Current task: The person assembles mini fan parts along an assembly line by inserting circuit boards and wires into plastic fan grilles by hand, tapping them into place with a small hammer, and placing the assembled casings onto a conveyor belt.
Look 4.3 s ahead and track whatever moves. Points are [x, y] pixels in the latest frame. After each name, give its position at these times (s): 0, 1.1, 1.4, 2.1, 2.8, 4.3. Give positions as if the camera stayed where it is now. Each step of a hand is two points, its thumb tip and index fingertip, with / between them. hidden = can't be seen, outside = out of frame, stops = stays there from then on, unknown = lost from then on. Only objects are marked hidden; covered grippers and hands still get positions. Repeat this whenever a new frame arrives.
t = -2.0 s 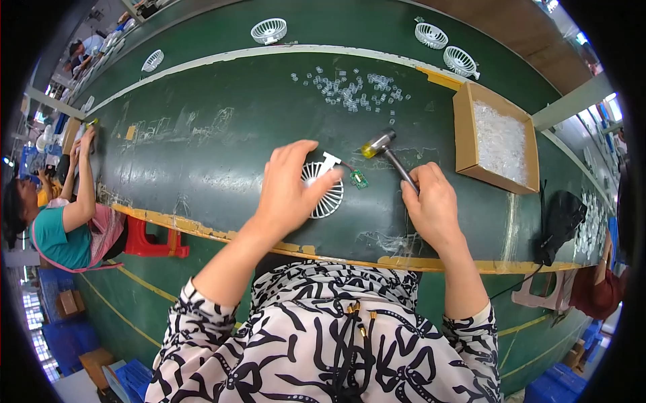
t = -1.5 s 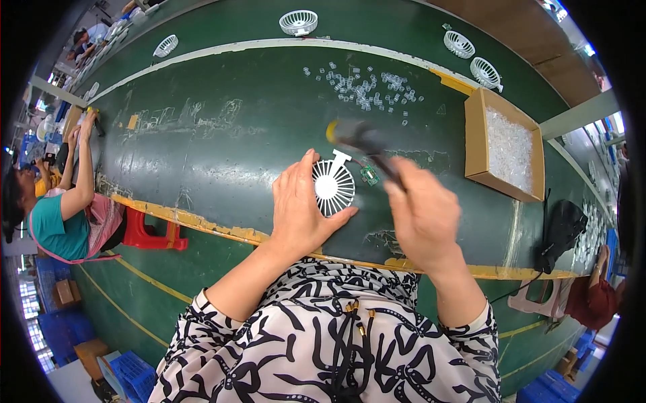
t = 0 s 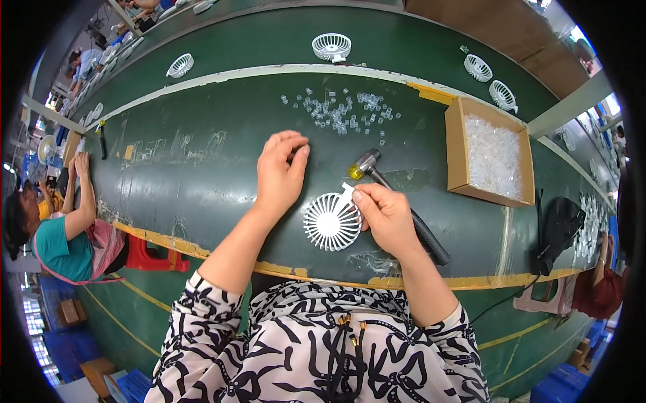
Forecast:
white fan grille with circuit board: [332, 221] [327, 264] [323, 284] [321, 252] [315, 50] [438, 59]
white fan grille with circuit board: [331, 45] [331, 45] [331, 45] [331, 45] [331, 45] [268, 170]
left hand: [309, 152]/[307, 144] [301, 210]/[305, 202] [304, 226]/[308, 216] [306, 214]/[310, 202] [294, 61]/[296, 54] [261, 206]/[256, 194]
right hand: [355, 194]/[349, 197] [341, 211]/[334, 216] [330, 224]/[323, 229] [320, 209]/[320, 214] [306, 191]/[310, 194] [302, 171]/[305, 172]

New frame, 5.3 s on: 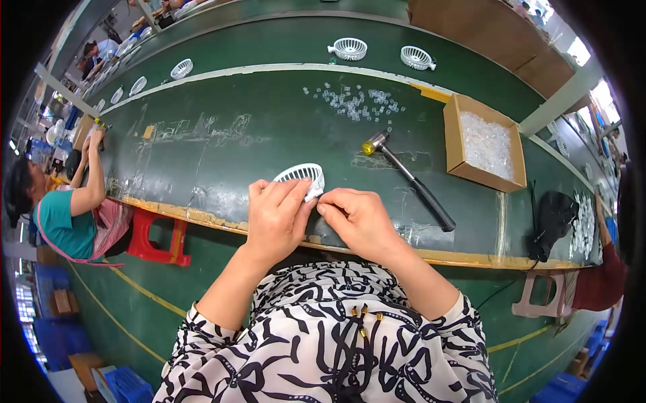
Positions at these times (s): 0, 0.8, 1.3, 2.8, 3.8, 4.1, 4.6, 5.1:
white fan grille with circuit board: [300, 182] [330, 226] [337, 170] [331, 182] [347, 165] [348, 168] [358, 168] [363, 176]
left hand: [309, 202]/[310, 184] [331, 195]/[337, 204] [344, 176]/[323, 150] [345, 213]/[311, 157] [336, 121]/[333, 115] [338, 123]/[335, 121] [327, 152]/[329, 149] [329, 160]/[334, 156]
right hand: [324, 209]/[323, 205] [349, 213]/[349, 209] [406, 186]/[414, 182] [361, 173]/[361, 168] [351, 159]/[348, 164] [352, 161]/[350, 167] [356, 152]/[349, 161] [352, 159]/[345, 167]

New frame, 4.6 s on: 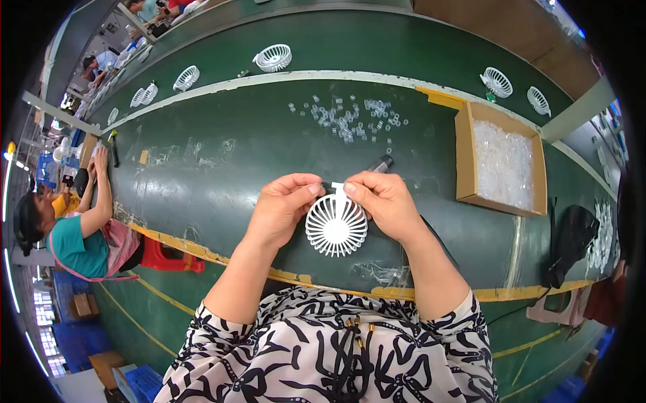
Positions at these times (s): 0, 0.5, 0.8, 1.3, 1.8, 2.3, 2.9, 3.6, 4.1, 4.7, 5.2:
white fan grille with circuit board: [336, 225] [338, 238] [342, 235] [340, 237] [304, 219] [293, 56] [351, 44] stops
white fan grille with circuit board: [187, 78] [187, 78] [187, 78] [187, 78] [187, 78] [187, 78] [260, 55] [302, 172] [290, 227] [273, 228] [270, 299]
left hand: [315, 184]/[318, 178] [316, 196]/[322, 189] [319, 200]/[322, 193] [329, 204]/[334, 197] [303, 184]/[308, 191] [301, 82]/[296, 62] [263, 73]/[255, 65] [316, 181]/[308, 158] [287, 248]/[303, 230] [307, 238]/[302, 218] [307, 244]/[309, 238]
right hand: [346, 186]/[340, 193] [340, 196]/[334, 203] [338, 197]/[335, 202] [336, 202]/[334, 209] [337, 201]/[331, 200] [339, 205]/[337, 196] [338, 201]/[333, 194] [343, 187]/[335, 186] [350, 182]/[344, 182] [320, 248]/[321, 246] [327, 250]/[324, 246]

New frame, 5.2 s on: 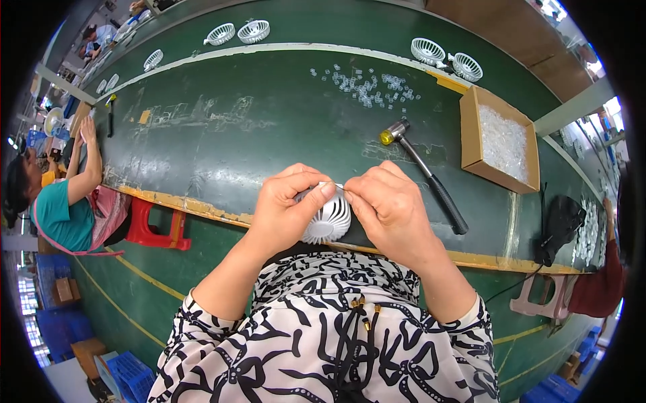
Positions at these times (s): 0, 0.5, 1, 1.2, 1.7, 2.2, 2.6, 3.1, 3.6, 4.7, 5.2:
small hammer with yellow tip: [425, 170] [425, 170] [414, 160] [401, 163] [457, 142] [412, 166] [424, 174] stops
white fan grille with circuit board: [323, 216] [334, 224] [346, 171] [342, 170] [338, 169] [340, 171] [343, 173] [347, 170] [348, 170] [351, 168] [351, 165]
left hand: [332, 190]/[331, 186] [339, 183]/[345, 194] [357, 163]/[337, 141] [351, 202]/[321, 147] [348, 202]/[315, 145] [350, 204]/[320, 147] [351, 210]/[319, 148] [351, 211]/[321, 149] [351, 211]/[325, 150] [329, 154]/[327, 144] [328, 145]/[336, 151]
right hand: [352, 196]/[351, 190] [359, 198]/[360, 196] [418, 175]/[426, 172] [405, 180]/[415, 170] [420, 160]/[434, 132] [416, 177]/[418, 165] [383, 158]/[383, 153] [369, 165]/[364, 170] [368, 163]/[365, 169] [351, 156]/[348, 159] [357, 158]/[354, 157]

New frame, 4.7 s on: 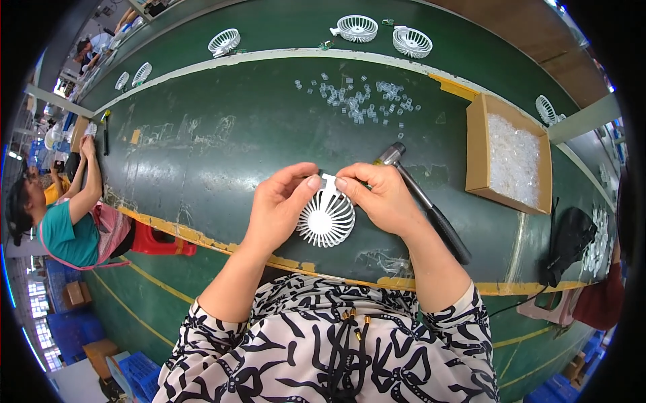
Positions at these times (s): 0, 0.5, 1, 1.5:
left hand: [314, 182]/[313, 168] [313, 171]/[322, 176] [318, 164]/[319, 170] [327, 165]/[327, 168]

